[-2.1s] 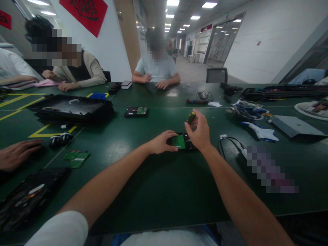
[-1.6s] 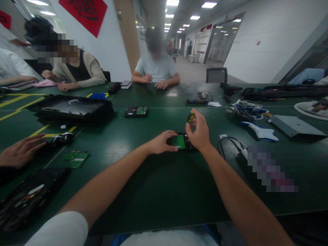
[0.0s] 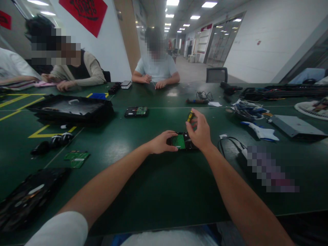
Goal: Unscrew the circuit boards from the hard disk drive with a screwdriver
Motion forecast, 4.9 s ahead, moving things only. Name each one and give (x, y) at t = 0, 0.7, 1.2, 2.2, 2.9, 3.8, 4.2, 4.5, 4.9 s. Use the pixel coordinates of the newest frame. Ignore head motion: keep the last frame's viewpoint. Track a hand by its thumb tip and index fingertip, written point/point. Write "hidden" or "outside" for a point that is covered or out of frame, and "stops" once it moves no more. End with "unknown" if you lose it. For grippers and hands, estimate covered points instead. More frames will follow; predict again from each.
yellow and black screwdriver: (190, 119) (188, 120) (186, 120) (189, 121) (188, 120) (182, 119) (183, 118) (182, 119) (180, 118)
right hand: (188, 123)/(192, 109) (192, 113)/(191, 113) (188, 113)/(186, 113) (193, 114)/(190, 114) (192, 114)/(189, 113) (183, 113)/(183, 113) (184, 113)/(182, 111) (183, 113)/(181, 113) (182, 111)/(179, 111)

